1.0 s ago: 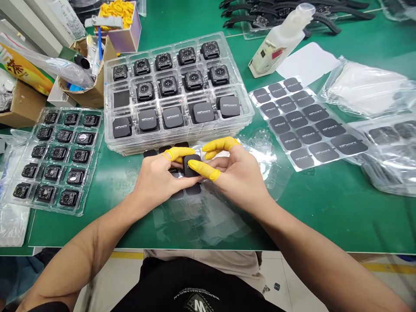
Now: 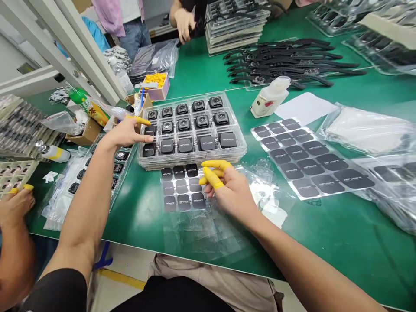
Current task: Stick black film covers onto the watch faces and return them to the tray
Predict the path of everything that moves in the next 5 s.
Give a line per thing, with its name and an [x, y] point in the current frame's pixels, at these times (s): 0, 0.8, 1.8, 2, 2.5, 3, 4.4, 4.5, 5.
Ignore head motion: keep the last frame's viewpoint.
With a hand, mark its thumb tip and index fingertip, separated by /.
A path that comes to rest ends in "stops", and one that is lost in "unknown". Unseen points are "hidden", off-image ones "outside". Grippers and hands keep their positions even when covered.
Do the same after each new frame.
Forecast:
black square smartwatch body: [167, 127] [191, 174] [187, 176] [190, 177] [193, 184] [192, 182] [193, 181] [194, 183] [196, 185]
small white wipe: hidden hidden [211, 182] [211, 182] [198, 181] [195, 182] hidden hidden hidden
left hand: [155, 136]/[151, 124] [190, 172]/[186, 166] [197, 188]/[191, 171] [202, 191]/[192, 172] [204, 195]/[199, 177] [201, 194]/[197, 176] [205, 194]/[194, 176] [206, 195]/[197, 178] [207, 195]/[199, 178]
right hand: [203, 169]/[203, 168] [196, 177]/[198, 164] [236, 197]/[227, 195] [232, 204]/[227, 194] [206, 183]/[200, 182] [193, 183]/[192, 185] [205, 179]/[210, 174] [197, 178]/[204, 176] [195, 179]/[202, 180]

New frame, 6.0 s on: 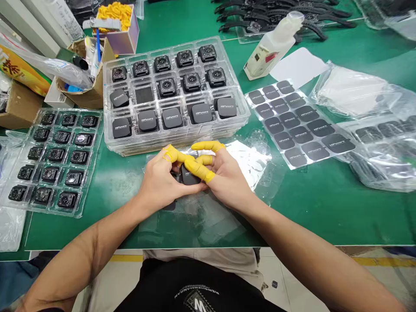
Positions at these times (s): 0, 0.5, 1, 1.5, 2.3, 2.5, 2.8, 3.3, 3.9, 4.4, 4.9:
black square smartwatch body: [188, 174] [163, 124] [150, 107] [141, 95] stops
black square smartwatch body: [167, 87] [167, 87] [166, 89] [190, 166] [184, 159] [182, 156] [186, 159] [184, 158] [174, 167] [172, 166] [179, 160]
black film cover with logo: [188, 174] [163, 125] [150, 107] [141, 94] stops
small white wipe: hidden hidden hidden hidden [208, 157] [208, 157] [206, 152] [198, 142] [202, 155] stops
clear backing sheet with black film covers: [174, 202] [174, 202] [174, 202] [174, 202] [174, 202] [174, 202] [174, 202] [174, 202] [167, 189] [169, 187] [160, 173]
left hand: [202, 182]/[188, 167] [179, 137]/[161, 105] [170, 102]/[162, 83] [187, 169]/[182, 157] [199, 174]/[183, 167] [199, 173]/[181, 170] [199, 176]/[190, 161] [198, 174]/[185, 156] [190, 182]/[182, 164] [185, 180]/[182, 166] [190, 177]/[183, 157]
right hand: [188, 162]/[194, 150] [204, 143]/[202, 142] [192, 159]/[187, 159] [193, 161]/[187, 149] [237, 150]/[232, 154] [227, 151]/[230, 140] [204, 153]/[201, 154] [204, 149]/[204, 149] [182, 190]/[179, 192] [178, 189]/[179, 184] [211, 173]/[220, 157]

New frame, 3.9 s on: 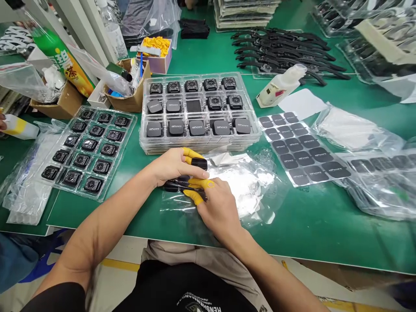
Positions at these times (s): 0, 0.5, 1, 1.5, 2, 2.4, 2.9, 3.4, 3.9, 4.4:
black square smartwatch body: [199, 164] [197, 163] [200, 161] [206, 166] [207, 167] [206, 167] [207, 167] [211, 166] [198, 96] hidden
black film cover with logo: hidden hidden [234, 166] [213, 163] [211, 164] [210, 164] [211, 165] [210, 165] [198, 95] hidden
clear backing sheet with black film covers: [184, 186] [186, 185] [174, 172] stops
left hand: [211, 178]/[203, 164] [207, 176]/[203, 166] [208, 177]/[202, 159] [210, 177]/[209, 159] [217, 178]/[206, 164] [215, 178]/[206, 162] [217, 180]/[205, 165] [218, 182]/[208, 165] [204, 110]/[196, 94] [216, 107]/[211, 92]
right hand: [197, 189]/[195, 190] [195, 186]/[196, 182] [235, 170]/[243, 158] [218, 160]/[218, 161] [215, 159]/[216, 161] [215, 160]/[215, 161] [213, 163]/[215, 162] [209, 161]/[212, 148] [213, 160]/[207, 164] [222, 155]/[214, 154]

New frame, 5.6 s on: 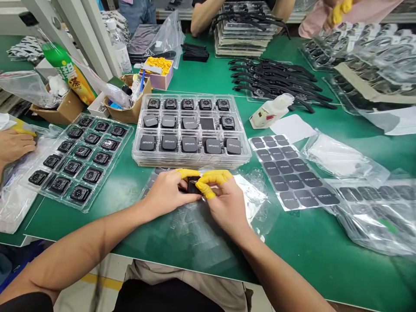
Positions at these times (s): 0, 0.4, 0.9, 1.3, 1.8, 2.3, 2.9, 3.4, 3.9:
black square smartwatch body: [193, 185] [193, 180] [194, 181] [187, 172] [180, 178] stops
small white wipe: hidden [213, 181] [200, 171] [220, 169] stops
clear backing sheet with black film covers: [158, 180] [158, 180] [158, 180] [158, 180] [167, 195] stops
left hand: [199, 196]/[190, 195] [201, 195]/[195, 179] [197, 196]/[195, 184] [196, 191]/[191, 167] [188, 193]/[189, 177] [188, 192]/[187, 177] [191, 192]/[189, 177] stops
right hand: [199, 180]/[201, 184] [225, 186]/[223, 181] [197, 180]/[194, 179] [202, 189]/[202, 178] [183, 195]/[185, 179] [184, 191]/[187, 174] [189, 192]/[185, 190] [183, 194]/[186, 181] [185, 191]/[186, 176]

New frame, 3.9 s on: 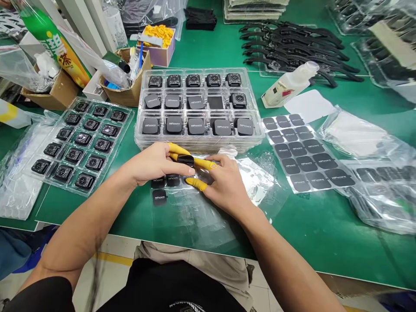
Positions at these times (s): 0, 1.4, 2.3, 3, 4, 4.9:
black square smartwatch body: [185, 161] [202, 173] [202, 175] [204, 169] hidden [217, 100]
black square smartwatch body: [238, 100] [238, 100] [238, 100] [238, 100] [238, 100] [197, 167]
black film cover with logo: hidden [207, 172] [206, 173] [203, 169] hidden [217, 99]
clear backing sheet with black film covers: [174, 184] [174, 194] stops
left hand: [198, 175]/[195, 165] [205, 184]/[202, 166] [203, 185]/[199, 174] [205, 184]/[201, 169] [245, 90]/[230, 83] [209, 183]/[200, 153]
right hand: [190, 177]/[192, 161] [210, 168]/[211, 165] [209, 165]/[211, 165] [197, 176]/[203, 166] [208, 157]/[206, 173] [204, 164]/[201, 158]

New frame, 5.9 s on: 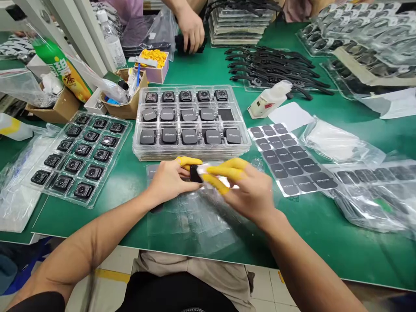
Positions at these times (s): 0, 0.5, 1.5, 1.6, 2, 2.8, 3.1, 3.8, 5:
black square smartwatch body: [196, 173] [191, 170] [187, 168] [192, 168] [195, 175] stops
black film cover with logo: hidden hidden [211, 195] [209, 168] [199, 173] [198, 174] [200, 174] [200, 175] [197, 173]
small white wipe: [203, 170] [218, 169] [210, 166] hidden hidden hidden hidden hidden hidden
left hand: [200, 186]/[200, 165] [196, 185]/[193, 163] [189, 184]/[190, 164] [193, 180]/[195, 159] [197, 186]/[197, 165] [198, 186]/[199, 166] [196, 185]/[198, 165] [197, 186]/[199, 166] [204, 187]/[197, 165]
right hand: [207, 173]/[205, 169] [217, 171]/[217, 166] [213, 191]/[216, 187] [214, 168]/[219, 162] [202, 169]/[204, 168] [199, 172]/[204, 169] [202, 170]/[206, 170] [203, 171]/[206, 170] [208, 159]/[206, 156]

